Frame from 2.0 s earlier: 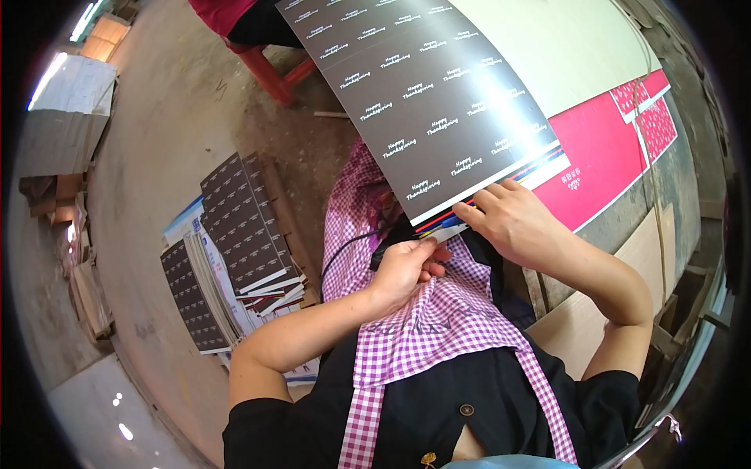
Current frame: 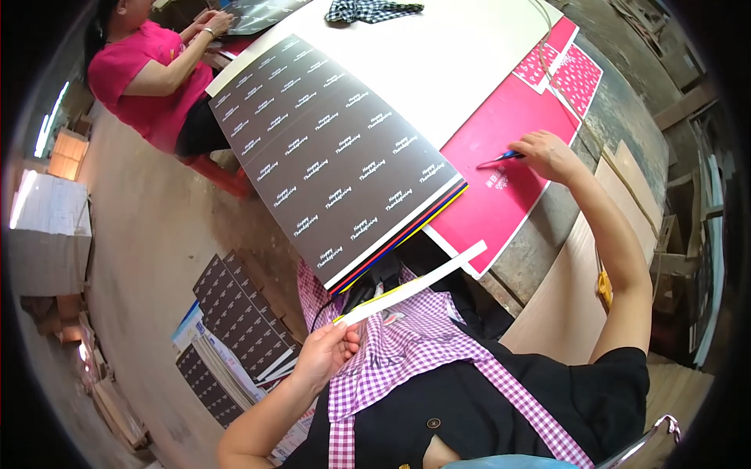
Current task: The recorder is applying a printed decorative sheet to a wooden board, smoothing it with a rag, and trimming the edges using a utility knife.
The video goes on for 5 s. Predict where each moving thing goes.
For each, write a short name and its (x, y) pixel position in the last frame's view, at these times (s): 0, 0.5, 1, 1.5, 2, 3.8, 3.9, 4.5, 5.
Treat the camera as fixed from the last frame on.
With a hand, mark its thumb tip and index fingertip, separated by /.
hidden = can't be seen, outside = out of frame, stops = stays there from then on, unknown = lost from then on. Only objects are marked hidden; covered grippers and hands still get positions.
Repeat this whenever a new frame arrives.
brown Happy Thanksgiving covered board: (329, 152) (329, 152) (329, 152) (320, 151) (279, 176) (244, 312) (241, 313) hidden hidden
white paper trim strip: (413, 287) (435, 277) (407, 287) (445, 184) (402, 178) (405, 214) (405, 214) (428, 242) (580, 387)
blue utility knife: (505, 157) (548, 133) stops
left hand: (342, 321)/(356, 327) (429, 290)/(438, 284) (408, 307)/(403, 293) (310, 238)/(294, 227) (259, 264)/(267, 252) (261, 323)/(263, 323) (268, 312)/(270, 311) (372, 210)/(380, 203) (483, 315)/(500, 296)
right hand: (522, 159)/(514, 148) (447, 276)/(428, 259) (420, 284)/(421, 284) (491, 220)/(503, 218) (490, 156)/(491, 158) (590, 202)/(590, 200) (604, 220)/(604, 218) (587, 369)/(591, 365) (565, 372)/(587, 351)

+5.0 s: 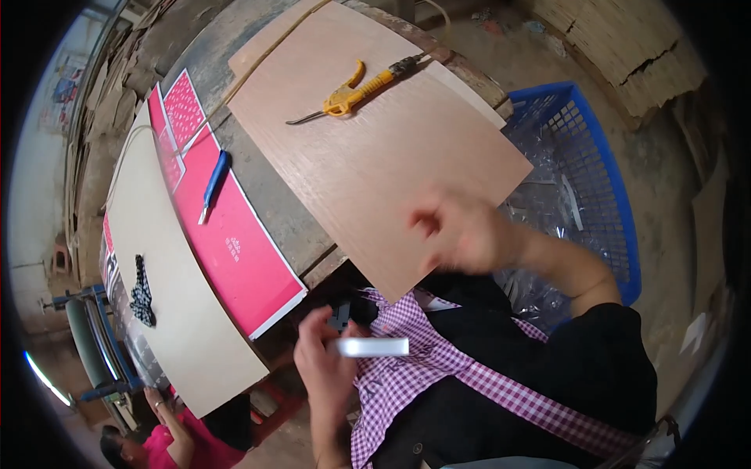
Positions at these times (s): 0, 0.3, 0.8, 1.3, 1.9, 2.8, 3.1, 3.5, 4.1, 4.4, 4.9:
white paper trim strip: (371, 347) (523, 235) (520, 207) (547, 179) (542, 179) (541, 184) (541, 181) hidden hidden hidden hidden
yellow air blow gun: (354, 94) (354, 94) (354, 94) (354, 94) (354, 94) (354, 94) (354, 94) (354, 94) (339, 101) (406, 108) (489, 183)
thin plywood board: (375, 158) (375, 158) (375, 158) (375, 158) (375, 158) (375, 158) (375, 158) (375, 158) (360, 157) stops
left hand: (347, 331)/(326, 318) (402, 274)/(394, 232) (488, 284)/(481, 205) (350, 288)/(345, 276) (351, 293)/(350, 283) (364, 291)/(365, 282) (363, 292)/(364, 284) (359, 279)/(378, 268) (398, 284)/(404, 273) (359, 272)/(373, 263) (369, 266)/(380, 259)
right hand: (429, 259)/(409, 216) (424, 291)/(422, 271) (554, 204)/(555, 199) (566, 175)/(567, 175) (551, 181)/(557, 180) (540, 198)/(550, 185) (534, 193)/(542, 185) (545, 82)/(544, 70) (356, 99)/(329, 93) (410, 130)/(394, 115) (497, 196)/(501, 168)

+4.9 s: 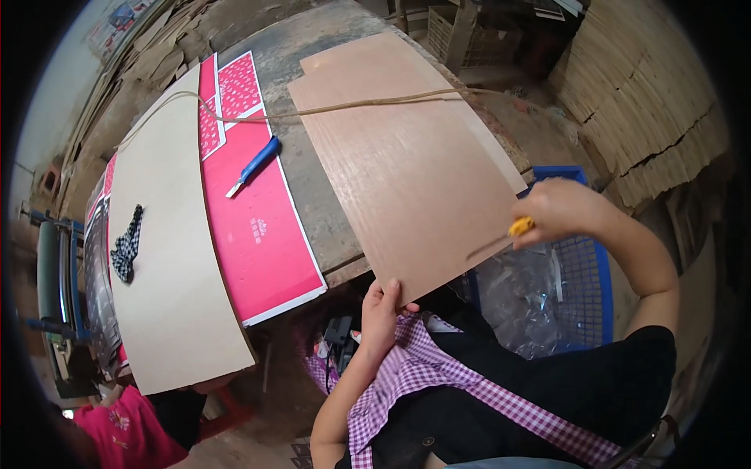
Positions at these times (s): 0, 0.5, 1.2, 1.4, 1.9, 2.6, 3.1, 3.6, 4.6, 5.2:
yellow air blow gun: (522, 226) (519, 184) (454, 100) (437, 53) (374, 73) (346, 77) (434, 142) (442, 114) (417, 86) (436, 144)
thin plywood board: (405, 182) (410, 188) (410, 195) (409, 194) (409, 191) (413, 197) (405, 196) (410, 194) (402, 229) (356, 200)
left hand: (395, 280)/(404, 277) (389, 287)/(399, 283) (406, 325)/(406, 315) (403, 331)/(405, 322) (406, 326)/(408, 317) (382, 315)/(388, 316) (376, 289)/(378, 281) (375, 285)/(379, 277) (335, 309)/(344, 300) (267, 311)/(293, 299)
right hand: (525, 239)/(531, 218) (519, 212)/(526, 193) (458, 112)/(468, 101) (436, 68)/(448, 61) (376, 90)/(388, 79) (348, 94)/(362, 85) (441, 160)/(451, 152) (444, 137)/(454, 133) (402, 103)/(420, 96) (330, 239)/(302, 232)

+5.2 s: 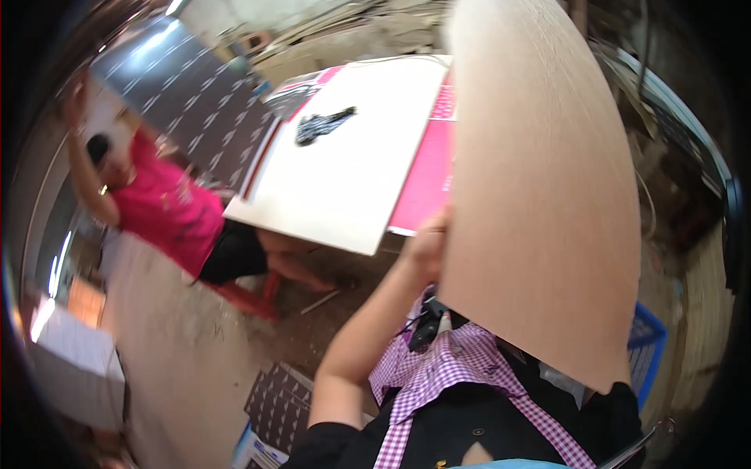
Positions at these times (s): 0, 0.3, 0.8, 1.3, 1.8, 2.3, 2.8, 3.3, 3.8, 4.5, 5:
yellow air blow gun: (596, 202) (591, 228) (591, 228) (591, 228) (591, 228) (591, 228) (591, 228) (591, 228) (591, 228) hidden hidden
thin plywood board: (540, 193) (404, 206) (287, 249) (346, 266) (376, 331) (430, 206) (303, 229) (292, 207) (304, 192) (290, 181) (290, 181)
brown Happy Thanksgiving printed sheet: (188, 100) (188, 100) (188, 100) (188, 100) (188, 100) (188, 100) (188, 100) (188, 100) (188, 100) (188, 100) (231, 177)
left hand: (448, 206)/(472, 212) (449, 256)/(473, 269) (244, 304)/(282, 272) (306, 331)/(314, 335) (314, 357)/(322, 357) (364, 303)/(364, 292) (337, 303)/(353, 294) (335, 275)/(332, 277) (358, 256)/(329, 266) (288, 253)/(253, 279) (288, 249)/(289, 252)
right hand: (515, 200)/(495, 190) (470, 203)/(444, 208) (474, 158)/(456, 166) (443, 229)/(436, 236) (427, 255)/(421, 260) (430, 118)/(399, 102) (317, 255)/(315, 241) (380, 186)/(383, 168) (401, 190)/(405, 172) (318, 158)/(320, 156) (298, 162)/(302, 172)

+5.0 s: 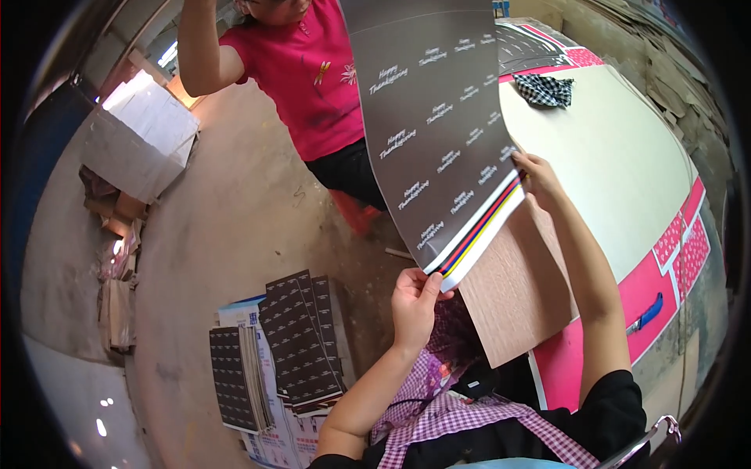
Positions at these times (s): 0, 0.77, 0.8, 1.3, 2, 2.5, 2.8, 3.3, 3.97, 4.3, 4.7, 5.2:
brown Happy Thanksgiving printed sheet: (434, 129) (602, 381) (611, 387) (665, 422) (670, 412) (663, 383) (674, 334) (664, 309) (665, 351) (679, 392) (671, 422) (649, 423)
left hand: (436, 273)/(433, 272) (508, 374)/(519, 368) (509, 376)/(520, 370) (529, 384)/(545, 372) (525, 393)/(539, 381) (523, 385)/(535, 376) (513, 372)/(522, 365) (517, 367)/(521, 364) (510, 405)/(523, 380) (498, 402)/(514, 386) (484, 383)/(498, 368) (486, 383)/(500, 371)
right hand: (516, 151)/(510, 163) (630, 255)/(626, 264) (630, 256)/(626, 264) (668, 237)/(659, 243) (653, 246)/(646, 245) (642, 243)/(636, 246) (627, 243)/(619, 244) (614, 251)/(610, 256) (647, 256)/(640, 261) (647, 263)/(639, 266) (638, 270)/(632, 275) (632, 271)/(626, 277)

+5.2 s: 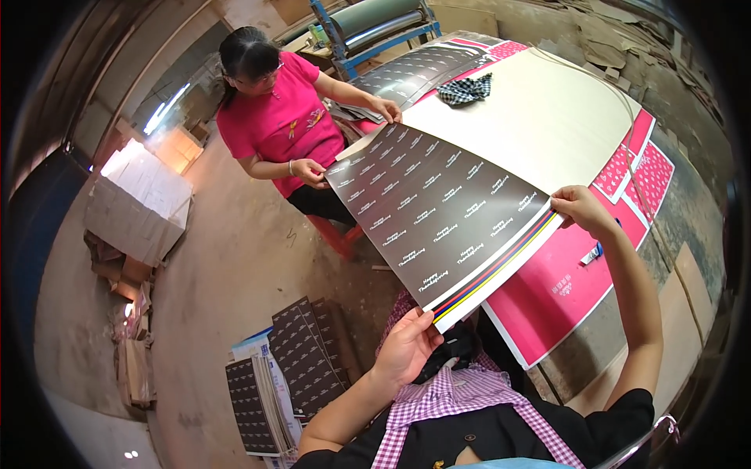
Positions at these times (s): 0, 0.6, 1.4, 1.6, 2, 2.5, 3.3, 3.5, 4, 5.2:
brown Happy Thanksgiving printed sheet: (437, 213) (434, 212) (433, 188) (431, 188) (426, 187) (425, 189) (428, 191) stops
left hand: (426, 313)/(439, 303) (428, 314)/(440, 305) (401, 280)/(418, 270) (400, 281)/(418, 271) (396, 277)/(415, 269) (408, 282)/(424, 276) (421, 291)/(436, 286) stops
right hand: (553, 200)/(552, 209) (554, 193)/(550, 199) (549, 136)/(544, 131) (548, 132)/(544, 129) (542, 136)/(538, 133) (542, 131)/(538, 127) (544, 135)/(542, 132) stops

